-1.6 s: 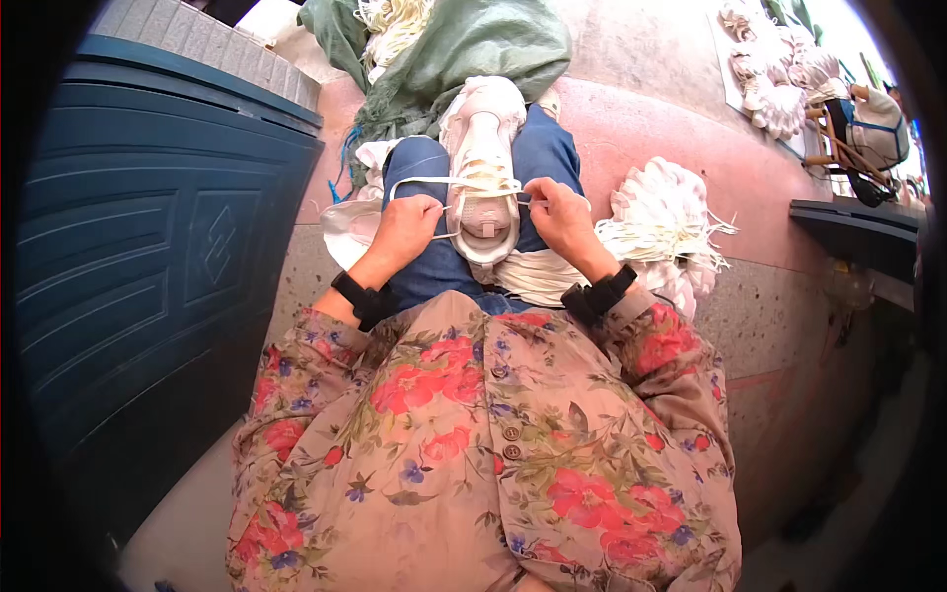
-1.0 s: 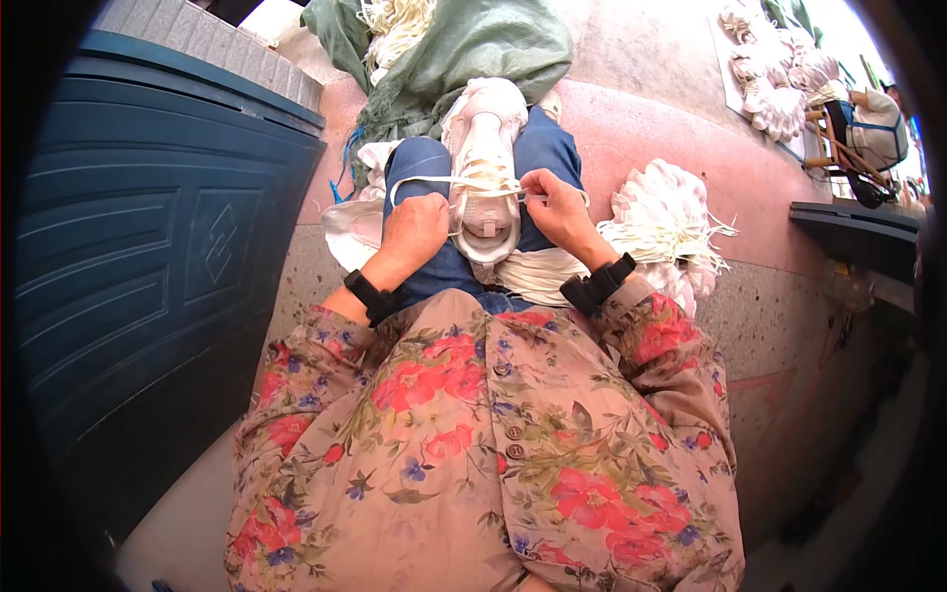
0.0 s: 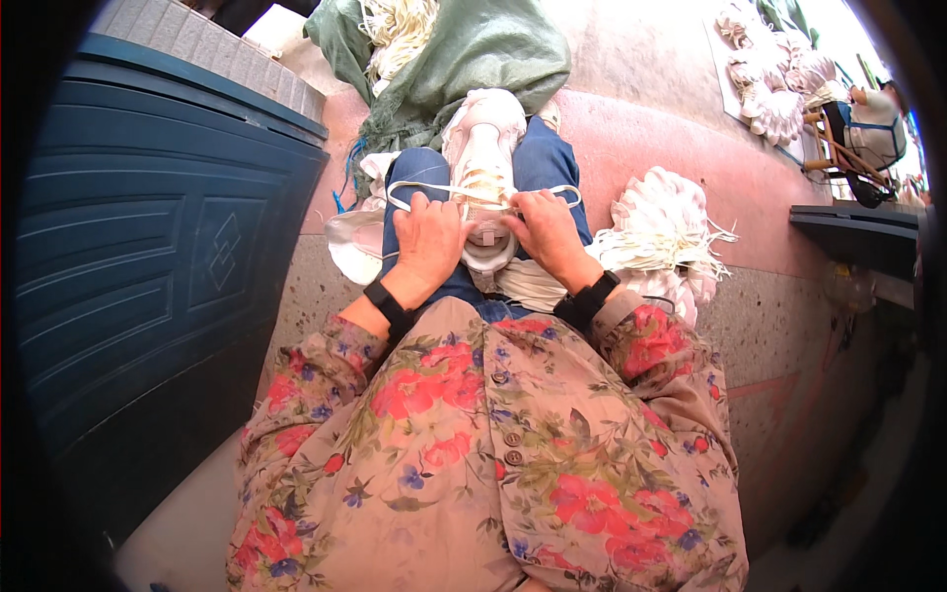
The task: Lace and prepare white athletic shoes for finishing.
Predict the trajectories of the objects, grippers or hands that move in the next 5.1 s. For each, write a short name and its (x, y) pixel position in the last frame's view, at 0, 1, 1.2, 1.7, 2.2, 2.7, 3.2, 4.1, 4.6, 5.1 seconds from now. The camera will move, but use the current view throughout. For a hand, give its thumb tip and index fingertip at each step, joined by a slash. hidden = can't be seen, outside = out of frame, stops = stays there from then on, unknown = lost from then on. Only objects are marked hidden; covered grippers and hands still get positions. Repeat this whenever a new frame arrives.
white and pink shoe upper: (355, 243) (355, 243) (355, 243) (355, 243) (333, 233) (268, 183) (327, 186) (282, 198) (299, 161) (447, 178)
flat white shoelace: (484, 194) (488, 174) (484, 169) (483, 193) (483, 193) (483, 193) (483, 193) (483, 193) (483, 193) hidden
left hand: (466, 226)/(452, 219) (487, 159)/(487, 163) (484, 143)/(486, 145) (350, 268)/(342, 273) (334, 261)/(338, 265) (263, 178)/(262, 177) (318, 185)/(314, 186) (340, 217)/(335, 215) (356, 221)/(367, 216) (343, 216)/(327, 243)
right hand: (515, 216)/(517, 205) (502, 158)/(502, 157) (497, 133)/(496, 124) (581, 256)/(580, 250) (536, 301)/(538, 298) (532, 303)/(531, 296) (534, 300)/(540, 297) (416, 271)/(416, 242) (379, 249)/(383, 241) (508, 197)/(504, 208)

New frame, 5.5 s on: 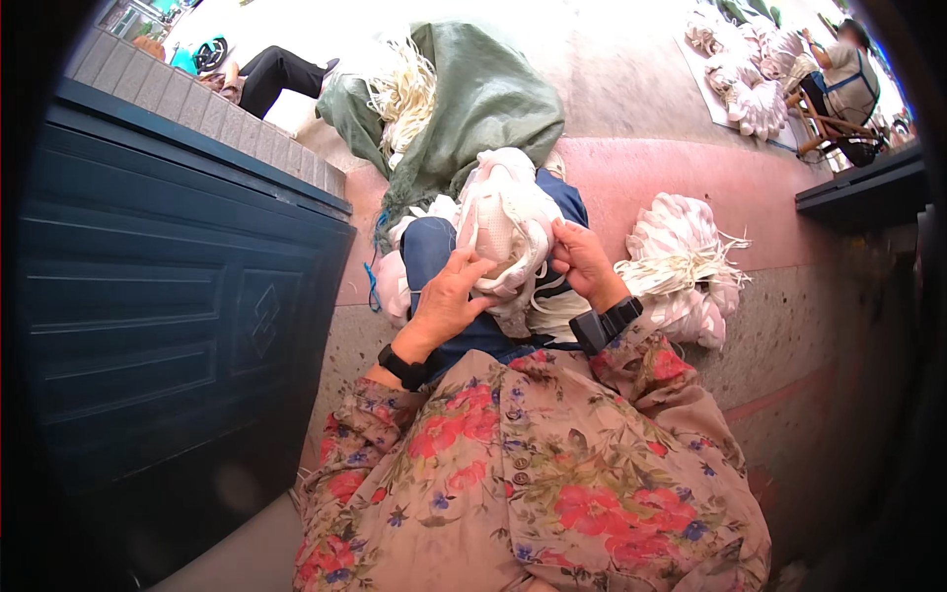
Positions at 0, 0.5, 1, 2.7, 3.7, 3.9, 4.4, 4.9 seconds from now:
white and pink shoe upper: (505, 232) (491, 232) (480, 209) (423, 183) (378, 167) (447, 206) (500, 222) (500, 221)
flat white shoelace: hidden hidden hidden hidden hidden hidden (561, 255) (645, 189)
left hand: (490, 301)/(494, 265) (466, 289)/(472, 276) (465, 266)/(462, 245) (411, 236)/(407, 209) (405, 237)/(381, 213) (456, 285)/(442, 243) (500, 291)/(512, 268) (494, 255)/(496, 241)
right hand: (558, 217)/(549, 224) (526, 281)/(515, 283) (528, 229)/(524, 228) (462, 157)/(466, 166) (429, 145)/(425, 153) (502, 198)/(502, 209) (555, 239)/(554, 243) (692, 89)/(685, 72)

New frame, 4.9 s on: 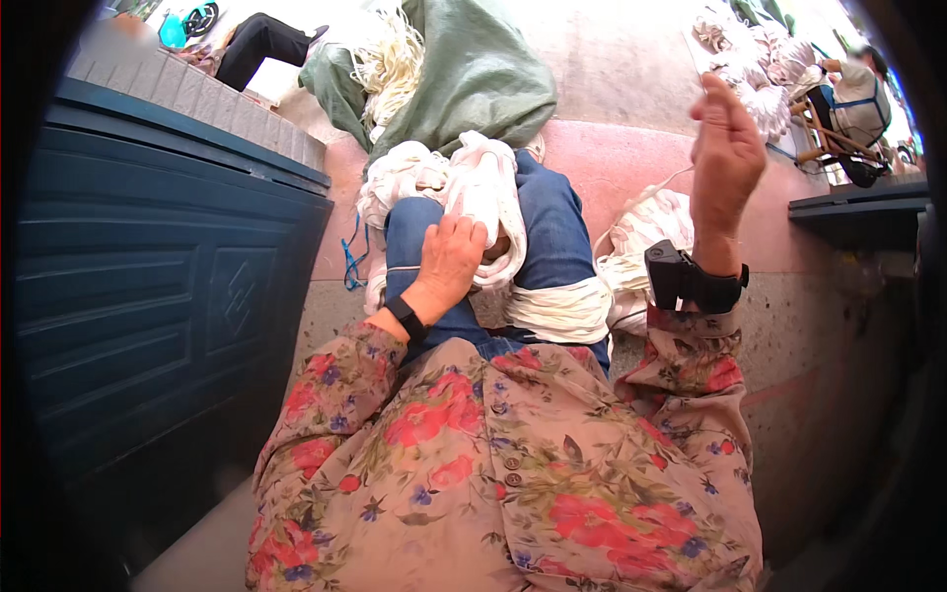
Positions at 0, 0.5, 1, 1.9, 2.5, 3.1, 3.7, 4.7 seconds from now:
white and pink shoe upper: (484, 210) (485, 199) (484, 214) (491, 228) (490, 223) (491, 229) (492, 226) (487, 214)
flat white shoelace: (644, 197) (582, 245) (571, 249) (515, 195) (497, 195) (492, 199) hidden (484, 181)
left hand: (475, 247)/(478, 232) (495, 260)/(496, 252) (460, 244)/(450, 246) (488, 205)/(480, 198) (490, 199)/(482, 197) (487, 201)/(476, 192) (481, 200)/(477, 200) (119, 341)/(122, 341)
right hand: (709, 97)/(703, 76) (515, 241)/(524, 235) (509, 247)/(516, 240) (532, 198)/(525, 191) (507, 194)/(510, 197) (501, 197)/(501, 201) (499, 197)/(491, 186) (759, 196)/(756, 194)

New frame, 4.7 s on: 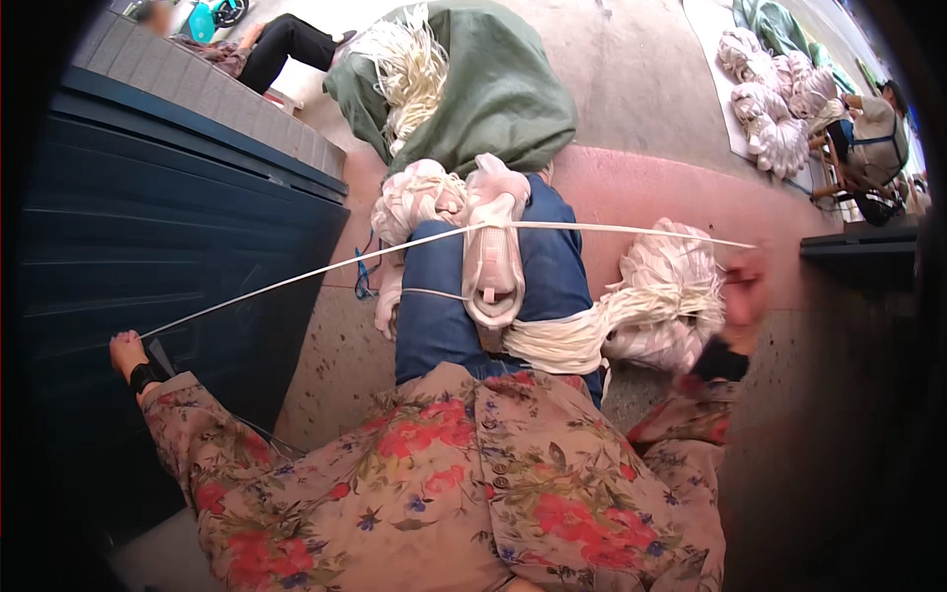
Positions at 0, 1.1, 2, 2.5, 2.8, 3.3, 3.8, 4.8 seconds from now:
flat white shoelace: (493, 225) (509, 231) (515, 229) (521, 223) (519, 239) (620, 266) (610, 262) (531, 245)
left hand: (126, 332)/(129, 332) (505, 237)/(505, 242) (507, 245)/(500, 243) (504, 250)/(500, 248) (493, 261)/(495, 252) (492, 228)/(495, 224) (475, 239)/(471, 238) (476, 232)/(468, 236)
right hand: (764, 251)/(760, 249) (525, 238)/(526, 241) (515, 252)/(522, 245) (517, 250)/(515, 242) (580, 283)/(573, 279) (891, 348)/(885, 349) (840, 296)/(841, 286) (500, 254)/(484, 264)

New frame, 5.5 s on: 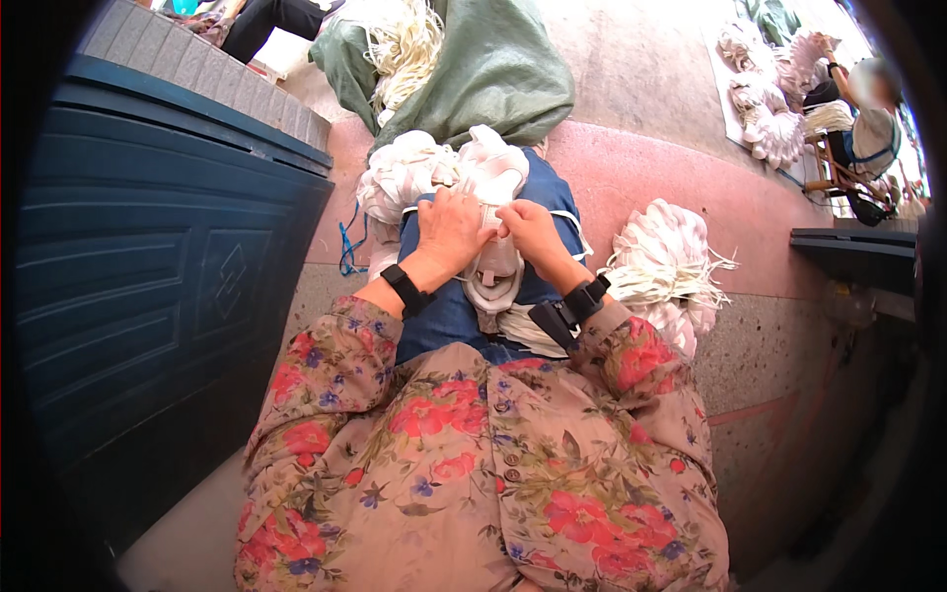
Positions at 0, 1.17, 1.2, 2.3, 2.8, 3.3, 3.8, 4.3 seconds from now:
flat white shoelace: (559, 216) (521, 214) (522, 214) (542, 194) (616, 162) (641, 164) (550, 225) (536, 217)
left hand: (485, 225)/(471, 210) (582, 327)/(590, 327) (567, 300)/(571, 300) (482, 203)/(480, 193) (493, 181)/(499, 168) (514, 193)/(518, 184) (473, 198)/(467, 197) (484, 198)/(480, 200)
right hand: (503, 212)/(498, 226) (567, 226)/(552, 234) (560, 225)/(543, 233) (673, 115)/(627, 109) unknown

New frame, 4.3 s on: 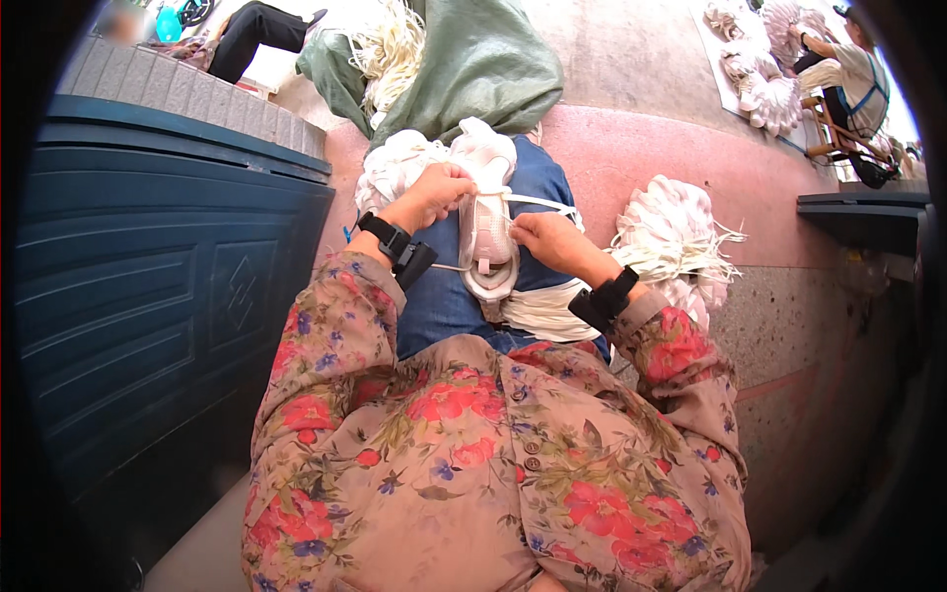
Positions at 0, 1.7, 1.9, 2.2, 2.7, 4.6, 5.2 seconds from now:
flat white shoelace: (530, 201) (481, 148) (479, 206) (489, 198) (483, 198) (484, 195) (498, 184)
left hand: (476, 187)/(473, 190) (387, 90)/(397, 103) (153, 193)/(149, 213) (254, 179)/(271, 185) (455, 215)/(455, 217) (472, 224)/(457, 216) (482, 188)/(473, 183)

